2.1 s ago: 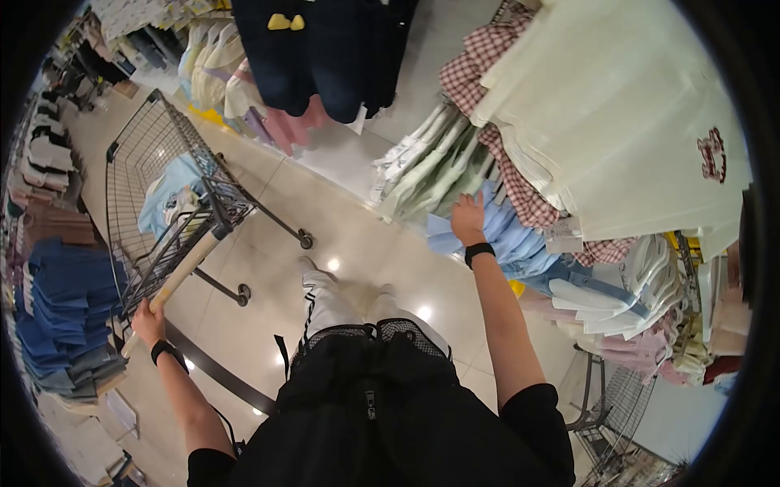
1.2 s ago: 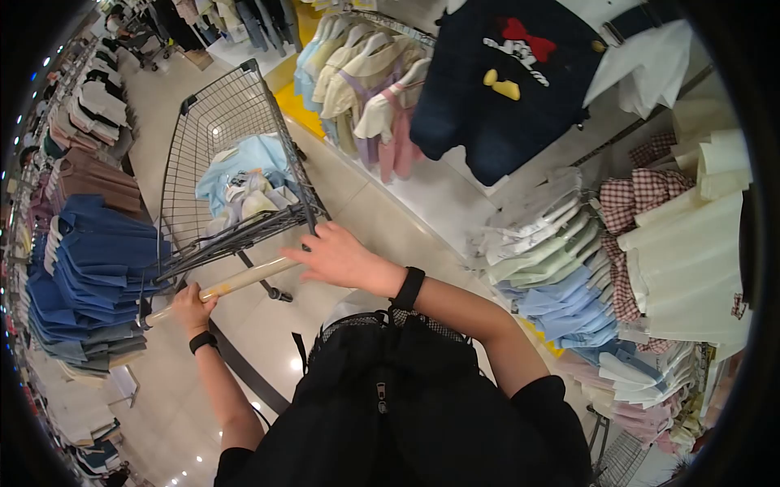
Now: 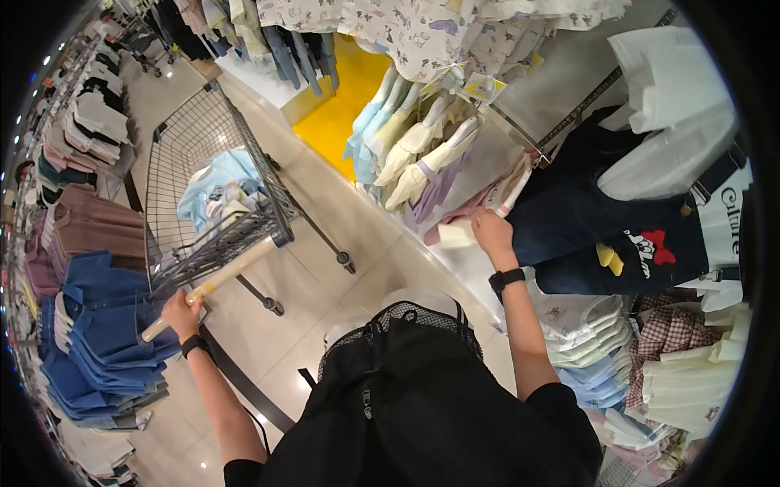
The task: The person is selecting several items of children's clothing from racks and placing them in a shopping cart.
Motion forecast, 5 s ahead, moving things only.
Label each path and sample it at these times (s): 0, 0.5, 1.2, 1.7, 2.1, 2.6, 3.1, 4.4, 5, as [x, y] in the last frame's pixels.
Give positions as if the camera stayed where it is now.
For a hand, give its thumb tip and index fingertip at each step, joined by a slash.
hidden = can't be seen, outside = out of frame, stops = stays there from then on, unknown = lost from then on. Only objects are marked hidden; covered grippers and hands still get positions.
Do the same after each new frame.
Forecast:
metal shopping cart: [213, 201] [192, 164] [154, 135] [149, 110] [150, 98] [140, 93] [136, 91] [155, 140] hidden
left hand: [203, 290]/[184, 296] [177, 221]/[164, 229] [153, 151]/[144, 164] [145, 134]/[136, 145] [141, 124]/[133, 135] [133, 113]/[126, 123] [130, 102]/[126, 109] [132, 150]/[129, 156] unknown
right hand: [475, 219]/[477, 210] [418, 185]/[416, 166] [402, 189]/[410, 166] [364, 170]/[378, 161] [297, 102]/[305, 90] [249, 81]/[253, 85] [268, 211]/[267, 219] [277, 359]/[279, 356] [352, 397]/[353, 393]

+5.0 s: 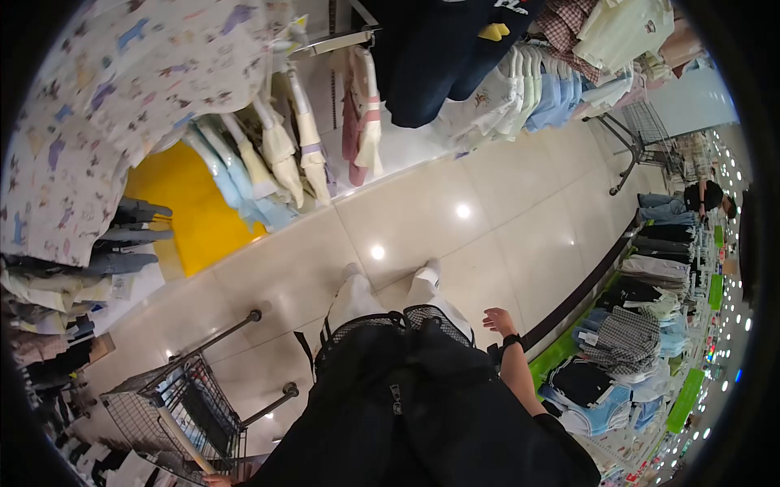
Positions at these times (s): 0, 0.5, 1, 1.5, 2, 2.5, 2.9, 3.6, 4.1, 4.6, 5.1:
metal shopping cart: hidden hidden hidden hidden hidden [460, 296] [493, 278] [493, 291] [457, 331] [390, 363] [303, 376]
right hand: [489, 309]/[484, 308] [537, 291]/[532, 290] [559, 281]/[554, 280] [586, 178]/[581, 177] [568, 105]/[564, 98] [553, 100]/[546, 86] [544, 106]/[534, 90] [543, 119]/[535, 113] [531, 139]/[525, 138] [528, 150]/[526, 153] [447, 134]/[438, 133]

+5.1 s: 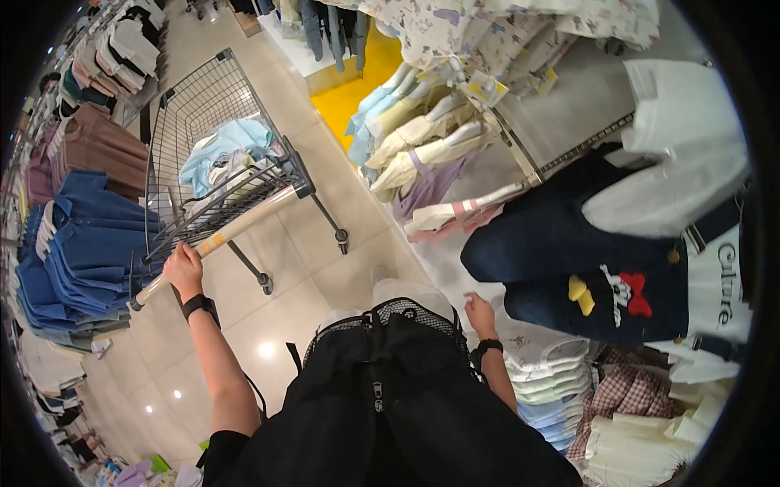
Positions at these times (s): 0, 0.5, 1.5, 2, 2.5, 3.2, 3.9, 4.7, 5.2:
metal shopping cart: [222, 164] [209, 131] [164, 109] [161, 92] [158, 74] [161, 59] [167, 59] [157, 94] [171, 94]
left hand: [186, 241]/[185, 243] [171, 199]/[169, 200] [135, 147]/[135, 153] [131, 133]/[131, 141] [131, 104]/[130, 112] [144, 67]/[143, 77] [160, 55]/[153, 63] [150, 90]/[142, 98] [160, 96]/[148, 105]
right hand: [469, 300]/[469, 292] [448, 215]/[454, 193] [356, 142]/[370, 119] [329, 109]/[341, 93] [348, 138]/[373, 128] [286, 150]/[288, 156] [232, 231]/[232, 235] [252, 319]/[256, 319] [324, 355]/[329, 354]

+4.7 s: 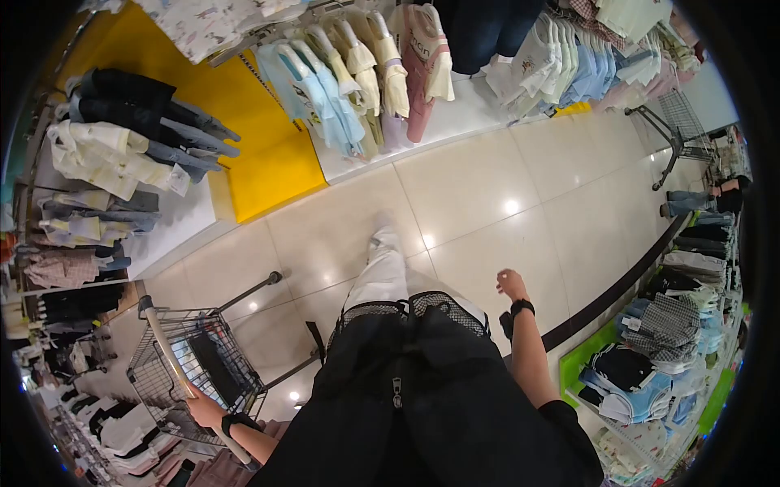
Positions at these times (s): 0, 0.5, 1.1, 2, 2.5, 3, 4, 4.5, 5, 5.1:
metal shopping cart: [197, 371] [208, 339] [280, 315] [544, 203] [558, 147] [557, 126] [575, 135] [563, 146] [531, 184] [519, 199]
left hand: [189, 380]/[196, 398] [207, 355]/[213, 380] [280, 321]/[286, 359] [555, 200]/[551, 246] [567, 153]/[571, 189] [582, 152]/[588, 180] [603, 165]/[614, 184] [595, 176]/[606, 196] [563, 204]/[570, 235] [553, 218]/[554, 250]
right hand: [499, 274]/[498, 274] [542, 195]/[539, 194] [583, 277]/[581, 283] [627, 190]/[623, 192] [615, 120]/[614, 123] [583, 62]/[583, 56] [569, 61]/[562, 54] [571, 67]/[564, 56] [574, 90]/[569, 85] [577, 97]/[571, 92]

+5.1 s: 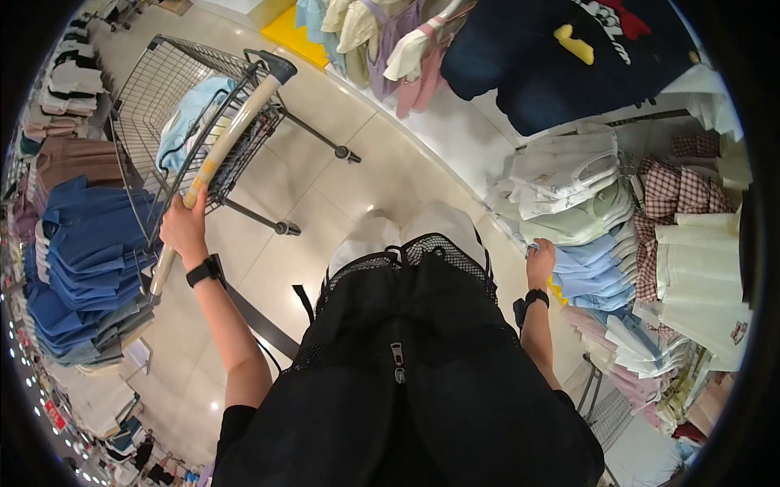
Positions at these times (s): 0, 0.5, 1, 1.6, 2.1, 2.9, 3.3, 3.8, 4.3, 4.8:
metal shopping cart: [195, 134] [166, 104] [151, 71] [128, 66] [107, 72] [109, 56] [109, 50] [106, 50] [107, 56] [117, 68]
left hand: [204, 183]/[182, 198] [164, 152]/[149, 167] [153, 119]/[139, 137] [133, 92]/[121, 110] [116, 81]/[107, 99] [112, 67]/[105, 82] [111, 58]/[105, 73] [112, 48]/[107, 64] [113, 48]/[108, 64] [113, 59]/[108, 74]
right hand: [535, 247]/[537, 236] [462, 107]/[455, 88] [423, 37]/[422, 27] outside [339, 8]/outside outside outside outside [271, 116]/[276, 115] [253, 211]/[255, 211]

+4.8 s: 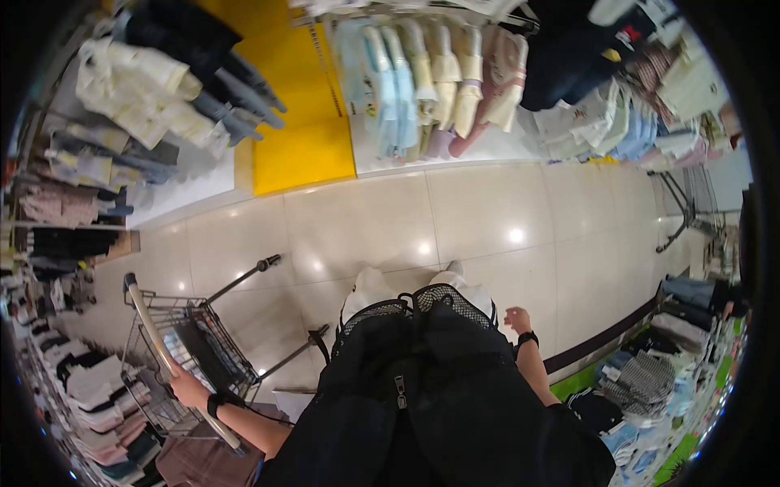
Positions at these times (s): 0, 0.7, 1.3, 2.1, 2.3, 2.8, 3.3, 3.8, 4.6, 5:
metal shopping cart: [189, 359] [290, 360] [383, 304] [514, 253] [557, 240] [577, 225] [573, 217] [573, 211] [597, 246] [589, 267]
light blue child's shirt on a hanger: hidden hidden hidden [628, 131] [628, 131] [628, 131] [630, 129] [640, 151] [716, 142] [611, 227]
left hand: [171, 355]/[180, 376] [277, 374]/[262, 395] [394, 336]/[366, 366] [541, 290]/[518, 317] [585, 280]/[568, 305] [614, 299]/[609, 311] [613, 301]/[610, 311] [610, 286]/[609, 297] [626, 262]/[623, 281] [625, 266]/[620, 287]
right hand: [509, 310]/[505, 309] [566, 328]/[562, 326] [629, 231]/[625, 227] [653, 152]/[653, 145] [655, 149]/[654, 143] [631, 122]/[632, 116] [634, 116]/[634, 109] [663, 169]/[665, 165] unknown

